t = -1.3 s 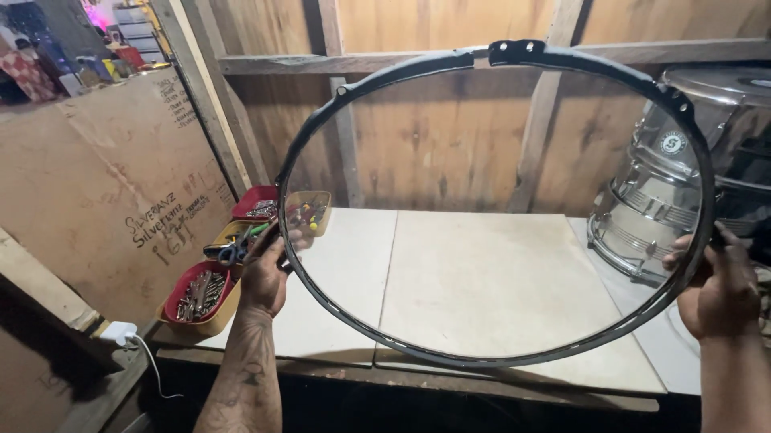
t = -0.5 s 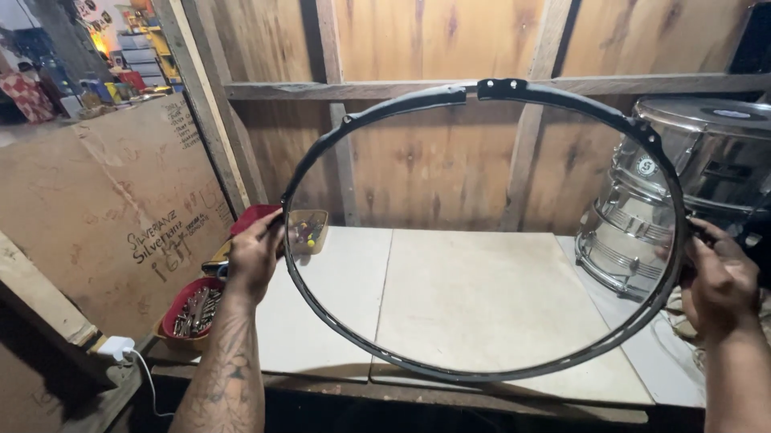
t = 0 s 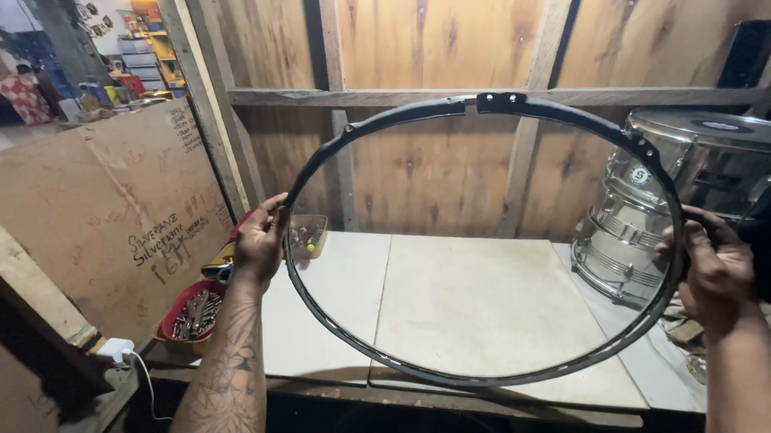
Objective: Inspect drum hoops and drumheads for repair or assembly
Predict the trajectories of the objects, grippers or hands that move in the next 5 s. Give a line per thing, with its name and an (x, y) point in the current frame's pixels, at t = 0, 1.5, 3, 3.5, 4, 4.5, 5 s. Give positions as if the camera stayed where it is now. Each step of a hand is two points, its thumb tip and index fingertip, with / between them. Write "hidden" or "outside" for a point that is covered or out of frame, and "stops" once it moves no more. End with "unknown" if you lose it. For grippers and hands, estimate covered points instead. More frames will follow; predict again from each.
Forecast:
black drum hoop with clear drumhead: (483, 241) (468, 248) (476, 252) (480, 254) (484, 253) (483, 250) (482, 244)
left hand: (286, 208)/(291, 203) (300, 176)/(310, 185) (354, 161)/(350, 160) (353, 138)/(345, 161) (381, 148)/(359, 156) (382, 147)/(361, 161) (382, 137)/(358, 156)
right hand: (689, 220)/(687, 207) (643, 157)/(643, 143) (611, 137)/(607, 147) (599, 134)/(616, 151) (604, 131)/(621, 154) (597, 132)/(620, 157) (587, 128)/(589, 126)

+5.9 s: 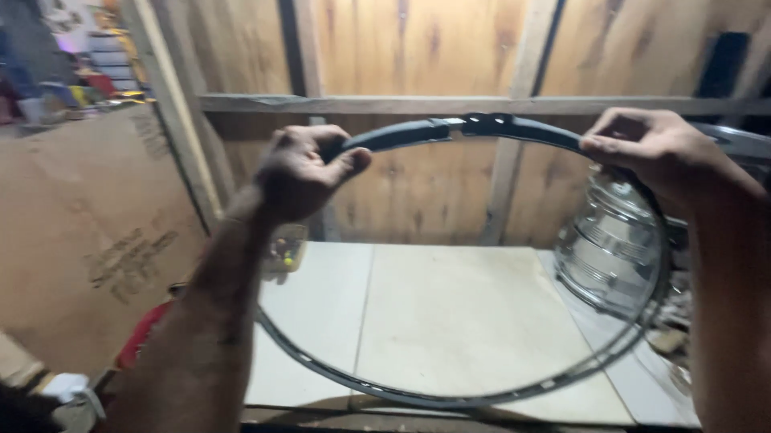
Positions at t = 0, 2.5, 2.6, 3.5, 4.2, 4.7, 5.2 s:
black drum hoop with clear drumhead: (460, 262) (452, 241) (452, 241) (461, 246) (456, 260) (455, 267) (458, 274)
left hand: (367, 153)/(351, 168) (345, 147)/(323, 168) (346, 147)/(321, 168) (344, 152)/(328, 169) (341, 159)/(325, 178) (337, 164)/(328, 181) (337, 169)/(324, 187)

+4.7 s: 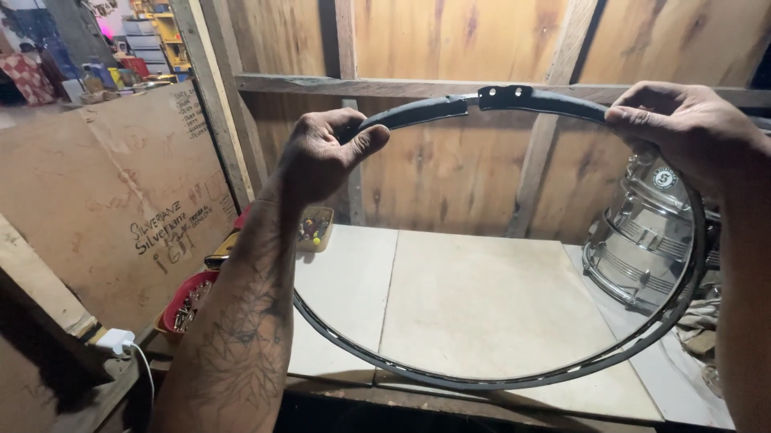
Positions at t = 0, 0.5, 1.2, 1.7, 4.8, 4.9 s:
black drum hoop with clear drumhead: (494, 238) (496, 244) (498, 244) (499, 232) (504, 220) (504, 220)
right hand: (607, 115)/(614, 127) (612, 119)/(619, 129) (614, 120)/(620, 133) (615, 106)/(621, 124) (622, 102)/(638, 123) (624, 106)/(632, 119)

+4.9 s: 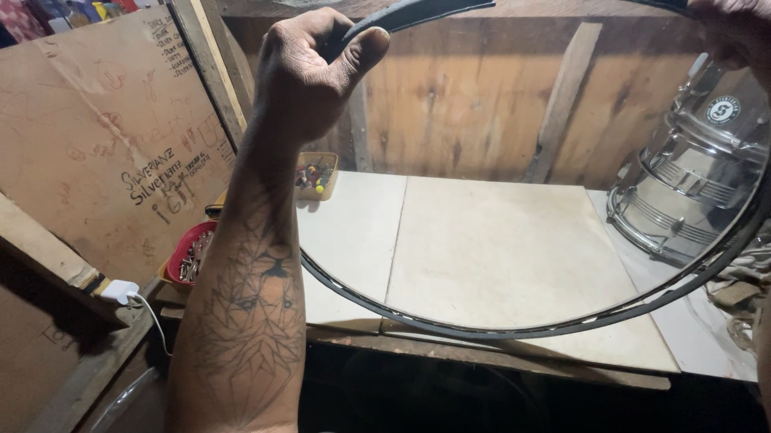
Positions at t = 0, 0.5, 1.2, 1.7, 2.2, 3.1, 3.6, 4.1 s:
black drum hoop with clear drumhead: (528, 159) (523, 164) (537, 168) (511, 170) (505, 169) (473, 163) (470, 164) (456, 160)
left hand: (387, 35)/(354, 66) (390, 33)/(355, 68) (408, 18)/(408, 19) (382, 31)/(356, 31) (363, 37)/(343, 39) (319, 53)/(302, 71) (319, 52)/(295, 64) (293, 68)/(280, 83)
right hand: (692, 10)/(700, 28) (704, 7)/(712, 29) (729, 4)/(722, 24) outside/(716, 42) outside/(696, 36) (684, 231)/(663, 224) (612, 298)/(569, 290) (579, 297)/(569, 305)

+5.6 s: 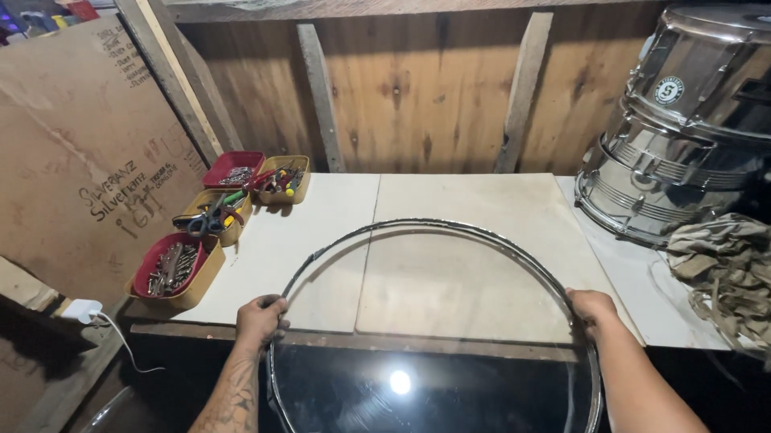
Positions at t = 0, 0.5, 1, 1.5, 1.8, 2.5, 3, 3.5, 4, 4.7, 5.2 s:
black drum hoop with clear drumhead: (431, 349) (427, 323) (433, 271) (460, 277) (461, 277) (461, 274) (459, 276) (451, 273) (453, 278) (455, 279) (461, 285)
left hand: (291, 303)/(285, 300) (283, 299)/(282, 302) (382, 342)/(372, 345) (391, 352)/(399, 358) (381, 319)/(381, 336) (373, 317)/(372, 335) (370, 327)/(369, 332) (390, 347)/(383, 347) (402, 358)/(395, 360) (413, 363)/(403, 373) (430, 373)/(412, 382)
right hand: (565, 290)/(569, 300) (574, 266)/(578, 267) (492, 376)/(482, 376) (502, 359)/(501, 356) (504, 360)/(502, 362) (512, 356)/(509, 365) (513, 358)/(511, 366) (508, 363)/(498, 371) (472, 368)/(469, 374) (465, 370)/(460, 372) (469, 379)/(443, 383)

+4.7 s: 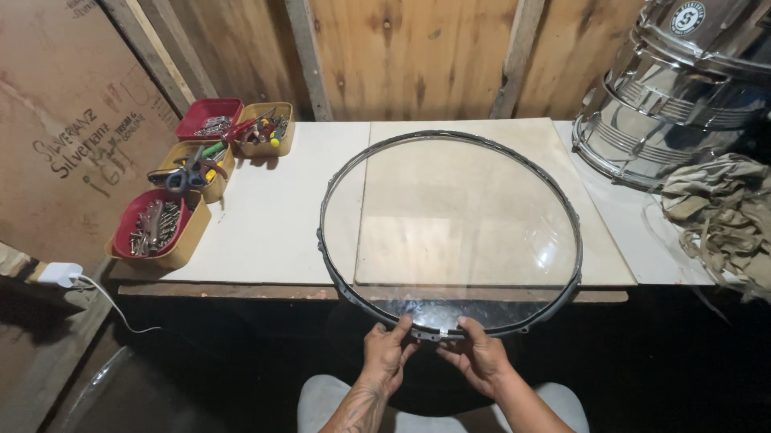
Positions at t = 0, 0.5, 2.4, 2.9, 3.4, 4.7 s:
black drum hoop with clear drumhead: (449, 232) (456, 237) (488, 294) (480, 290) (453, 278) (459, 228)
left hand: (408, 316)/(398, 326) (425, 324)/(407, 334) (333, 238)/(342, 259) (330, 241)/(333, 263) (308, 270)/(290, 270) (403, 282)/(415, 299)
right hand: (460, 321)/(455, 323) (464, 328)/(438, 333) unknown

